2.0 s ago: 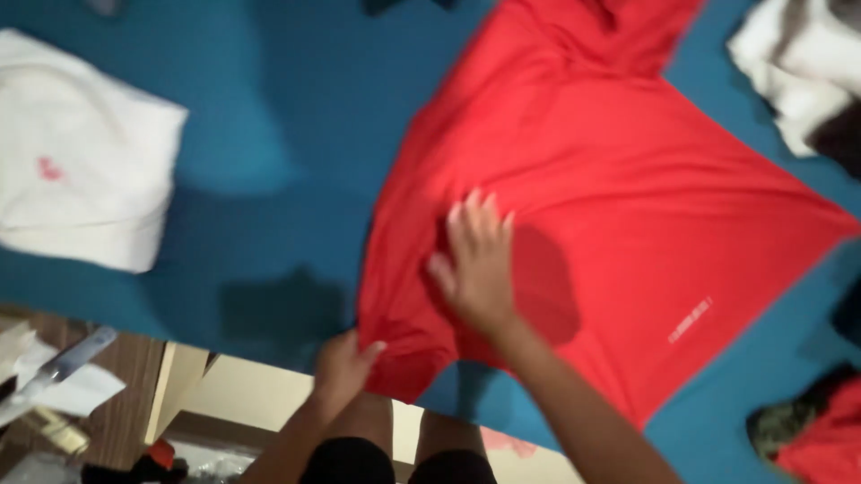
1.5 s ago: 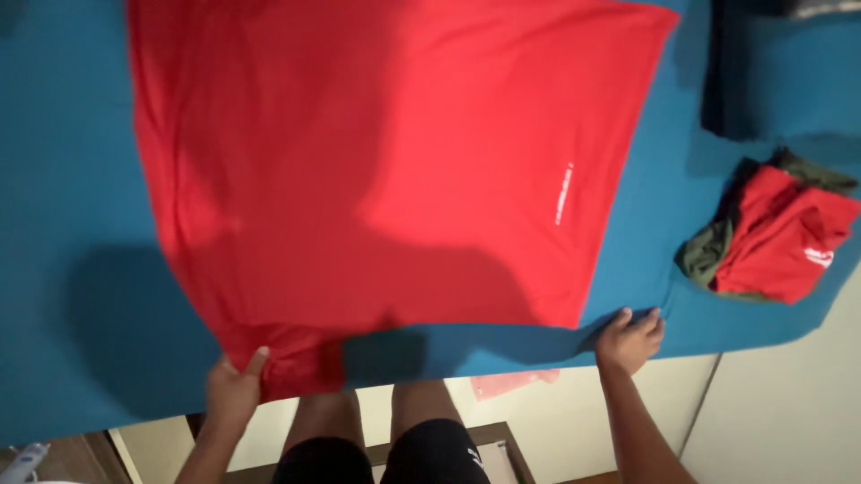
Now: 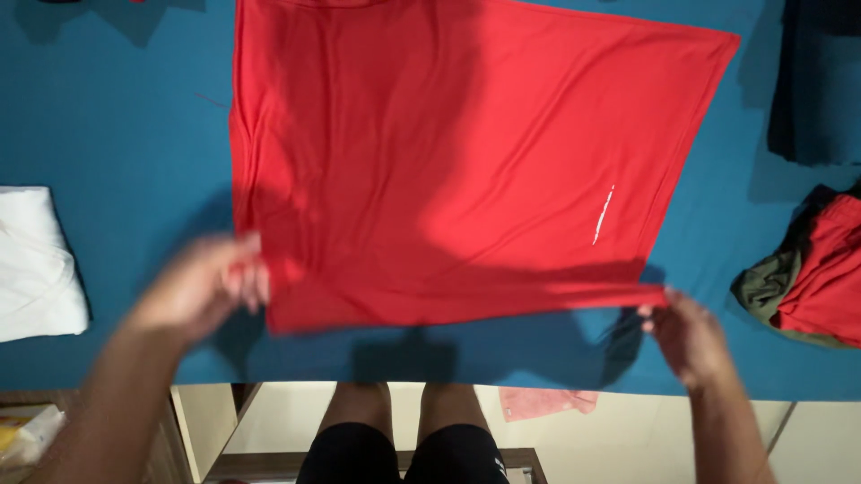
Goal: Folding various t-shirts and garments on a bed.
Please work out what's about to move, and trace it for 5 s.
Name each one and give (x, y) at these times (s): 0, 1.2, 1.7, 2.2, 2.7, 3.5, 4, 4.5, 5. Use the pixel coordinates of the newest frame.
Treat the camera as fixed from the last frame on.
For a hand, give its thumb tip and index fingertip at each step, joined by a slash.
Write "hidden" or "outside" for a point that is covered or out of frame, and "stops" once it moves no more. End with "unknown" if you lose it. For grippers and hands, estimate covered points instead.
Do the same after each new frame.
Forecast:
red t-shirt: (451, 155) (463, 127) (462, 127) (439, 123) (414, 104) (398, 102) (438, 129) (467, 129) (447, 126)
left hand: (251, 243)/(232, 282) (247, 224)/(226, 214) (247, 243)/(236, 234) (230, 247)/(203, 236) (231, 238)/(216, 240) (230, 234)/(202, 216) (271, 226)/(243, 213) (266, 215)/(238, 209) (236, 207)/(216, 214)
right hand: (669, 288)/(651, 293) (639, 279)/(633, 276) (616, 234)/(648, 224) (341, 149)/(360, 92) (280, 139)/(289, 94) (299, 78)/(293, 23) (453, 184)/(474, 152) (664, 254)/(677, 242) (666, 207)/(668, 215)

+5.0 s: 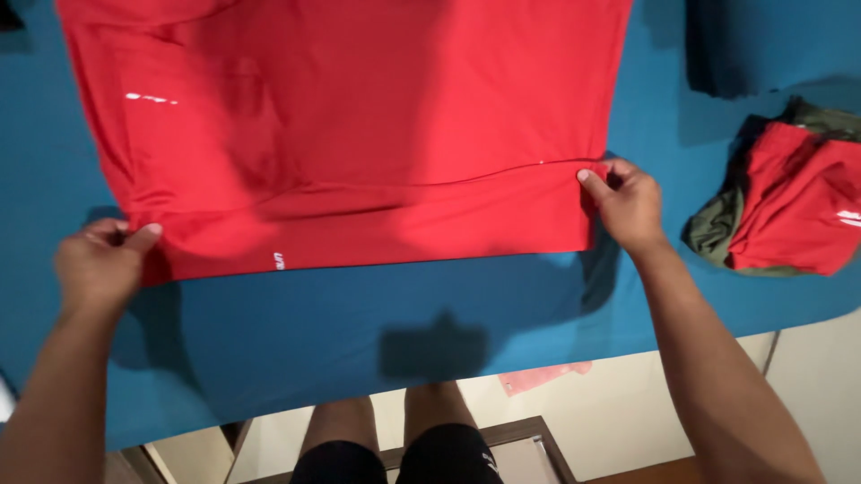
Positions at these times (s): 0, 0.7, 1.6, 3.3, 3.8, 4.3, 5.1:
red t-shirt: (357, 121) (342, 120) (277, 114) (347, 136) (386, 142) (373, 163) (346, 180)
left hand: (155, 230)/(137, 240) (128, 254)/(101, 260) (192, 329)/(159, 292) (233, 222)/(194, 179) unknown
right hand: (582, 172)/(587, 180) (476, 191)/(495, 183) (169, 96)/(152, 54) (455, 122)/(466, 61) (616, 18)/outside (592, 72)/(600, 72) (582, 191)/(584, 192)

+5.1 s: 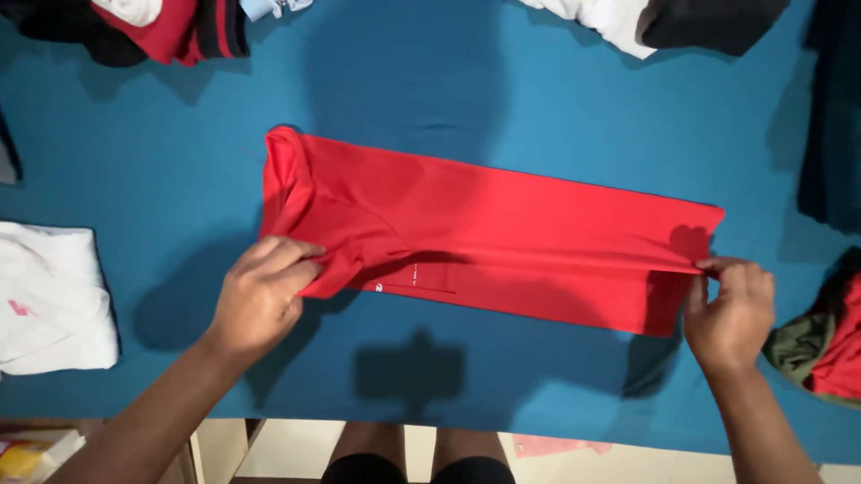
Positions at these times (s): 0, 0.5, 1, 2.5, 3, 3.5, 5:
red t-shirt: (484, 235) (485, 247) (474, 252) (480, 246) (494, 245) (466, 253) (519, 232)
left hand: (291, 287)/(317, 269) (285, 239)/(293, 223) (253, 150)/(257, 141) (280, 195)/(285, 169) (258, 185)/(251, 168) (321, 211)/(303, 193) (466, 246)/(450, 188)
right hand: (704, 277)/(708, 280) (572, 296)/(582, 273) (448, 306)/(455, 289) (415, 270)/(417, 287) (430, 295)/(429, 309) (378, 260)/(386, 226) (720, 262)/(770, 271)

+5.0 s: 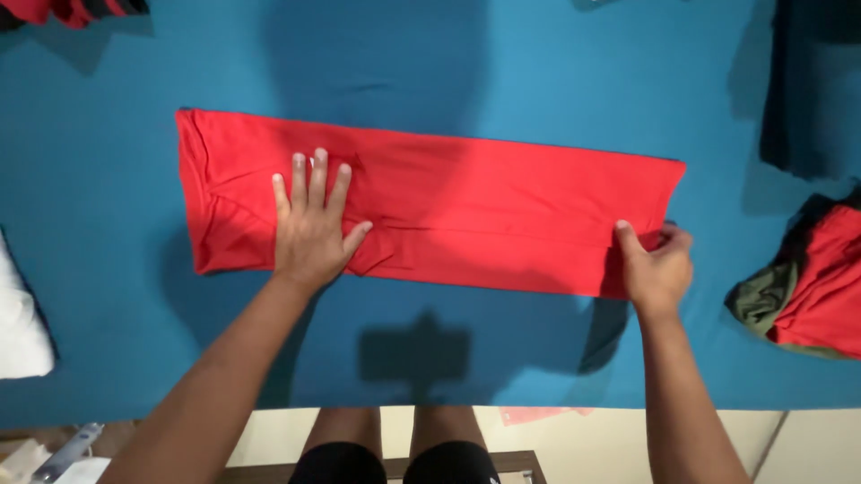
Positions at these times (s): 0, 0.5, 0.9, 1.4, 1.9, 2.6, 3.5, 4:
red t-shirt: (430, 208) (404, 210) (328, 225) (331, 216) (332, 221) (287, 207) (268, 212) (318, 246)
left hand: (370, 227)/(344, 166) (349, 235)/(321, 180) (203, 212)/(284, 214) (244, 221)/(257, 225) (309, 247)/(274, 193) (246, 202)/(259, 216) (236, 238)/(224, 217) (199, 247)/(303, 224)
right hand: (622, 226)/(666, 231) (594, 236)/(607, 205) (299, 276)/(337, 199) (422, 262)/(455, 234) (410, 248)/(433, 224) (307, 275)/(338, 235) (292, 219)/(306, 201) (295, 340)/(274, 304)

